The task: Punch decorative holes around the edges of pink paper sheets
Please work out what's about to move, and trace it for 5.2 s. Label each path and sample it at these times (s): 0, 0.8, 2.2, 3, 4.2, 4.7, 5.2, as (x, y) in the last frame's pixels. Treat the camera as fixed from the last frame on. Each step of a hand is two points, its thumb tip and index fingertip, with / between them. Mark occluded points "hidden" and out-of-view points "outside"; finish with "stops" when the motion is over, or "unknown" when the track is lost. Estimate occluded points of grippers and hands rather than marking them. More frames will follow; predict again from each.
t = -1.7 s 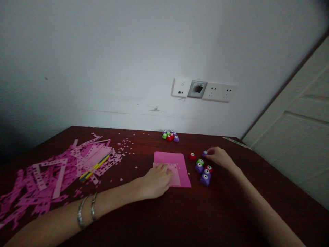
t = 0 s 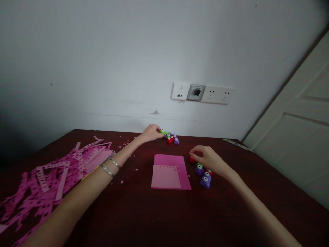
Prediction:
green craft punch: (163, 132) (172, 163) (185, 170) stops
left hand: (164, 134)/(161, 136) (171, 168)/(172, 165) (156, 168)/(158, 167) (158, 166)/(159, 167) stops
right hand: (192, 155)/(190, 156) (179, 168)/(175, 161) (186, 172)/(185, 170) (187, 173)/(185, 170) stops

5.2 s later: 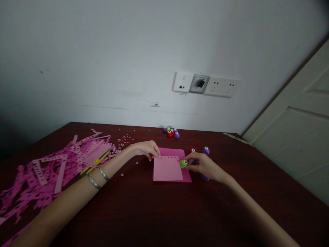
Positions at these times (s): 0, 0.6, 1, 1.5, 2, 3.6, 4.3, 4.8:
left hand: (160, 159)/(160, 159) (161, 160)/(161, 160) (164, 162)/(163, 162) (164, 163)/(161, 164) (166, 162)/(163, 155) (184, 169)/(176, 169) (169, 173)/(164, 167) (168, 173)/(165, 167)
right hand: (187, 167)/(183, 162) (186, 167)/(182, 163) (184, 169)/(181, 164) (183, 169)/(180, 165) (183, 167)/(181, 164) (176, 164)/(189, 176) (185, 171)/(182, 164) (190, 163)/(190, 162)

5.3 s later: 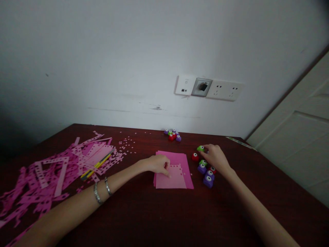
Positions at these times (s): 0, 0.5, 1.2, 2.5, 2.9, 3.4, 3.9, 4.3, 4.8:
red craft punch: (171, 138) (171, 138) (171, 137) (174, 148) (178, 151) (186, 157) (192, 171) stops
left hand: (170, 178)/(166, 172) (170, 179)/(165, 172) (172, 140)/(167, 138) (174, 153)/(172, 151) (178, 158)/(176, 153) (165, 163)/(164, 161) (161, 169)/(161, 166) (161, 168)/(161, 167) (163, 162)/(162, 162)
right hand: (201, 150)/(201, 147) (200, 154)/(200, 151) (198, 147)/(194, 145) (183, 154)/(181, 151) (178, 156)/(178, 156) (186, 161)/(185, 162) (193, 174)/(192, 173) stops

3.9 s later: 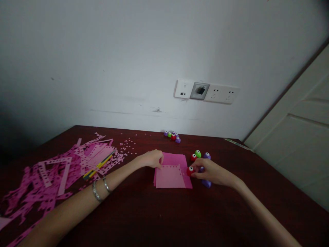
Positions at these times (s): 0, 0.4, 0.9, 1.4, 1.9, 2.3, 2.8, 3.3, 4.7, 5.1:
light pink paper sheet: (170, 176) (170, 176) (170, 171) (171, 167) (171, 167) (171, 168) (171, 168) (171, 168) (170, 174) (171, 174)
red craft punch: (190, 171) (190, 170) (190, 170) (191, 167) (189, 168) (188, 168) (187, 169) (187, 168) (183, 172) (182, 172)
left hand: (161, 169)/(161, 166) (161, 169)/(161, 167) (163, 162)/(162, 162) (164, 159)/(163, 160) (163, 160)/(163, 160) (163, 160)/(163, 161) (163, 161)/(163, 161) (163, 161)/(163, 161) (172, 179)/(169, 168) (172, 179)/(169, 168)
right hand: (192, 174)/(190, 172) (192, 174)/(189, 172) (192, 174)/(189, 172) (193, 171)/(190, 168) (191, 172)/(188, 169) (190, 172)/(187, 169) (190, 173)/(186, 169) (190, 173)/(186, 170) (188, 176)/(182, 172) (187, 176)/(182, 171)

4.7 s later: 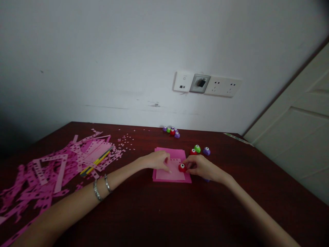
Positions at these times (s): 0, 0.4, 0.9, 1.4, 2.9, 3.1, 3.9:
left hand: (171, 174)/(168, 163) (171, 174)/(168, 164) (176, 156)/(169, 161) (187, 163)/(177, 166) (186, 171)/(177, 173) (190, 171)/(178, 173) (184, 164)/(174, 166)
right hand: (187, 171)/(181, 167) (187, 171)/(181, 166) (183, 162)/(191, 169) (180, 166)/(189, 173) (181, 170)/(186, 173) (182, 169)/(187, 172) (180, 164)/(191, 172)

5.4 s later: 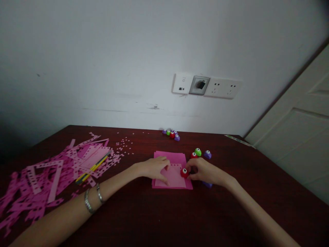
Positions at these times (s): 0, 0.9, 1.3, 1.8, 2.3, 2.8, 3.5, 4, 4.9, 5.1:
left hand: (168, 184)/(168, 171) (173, 171)/(168, 169) (186, 175)/(178, 176) (185, 175)/(177, 178) (181, 175)/(178, 176) (181, 175)/(178, 177) (174, 183)/(170, 173) stops
right hand: (189, 177)/(185, 174) (187, 175)/(184, 170) (186, 172)/(185, 176) (181, 170)/(189, 179) (181, 172)/(189, 179) (180, 173)/(190, 179) (186, 177)/(182, 174) (186, 175)/(184, 172) stops

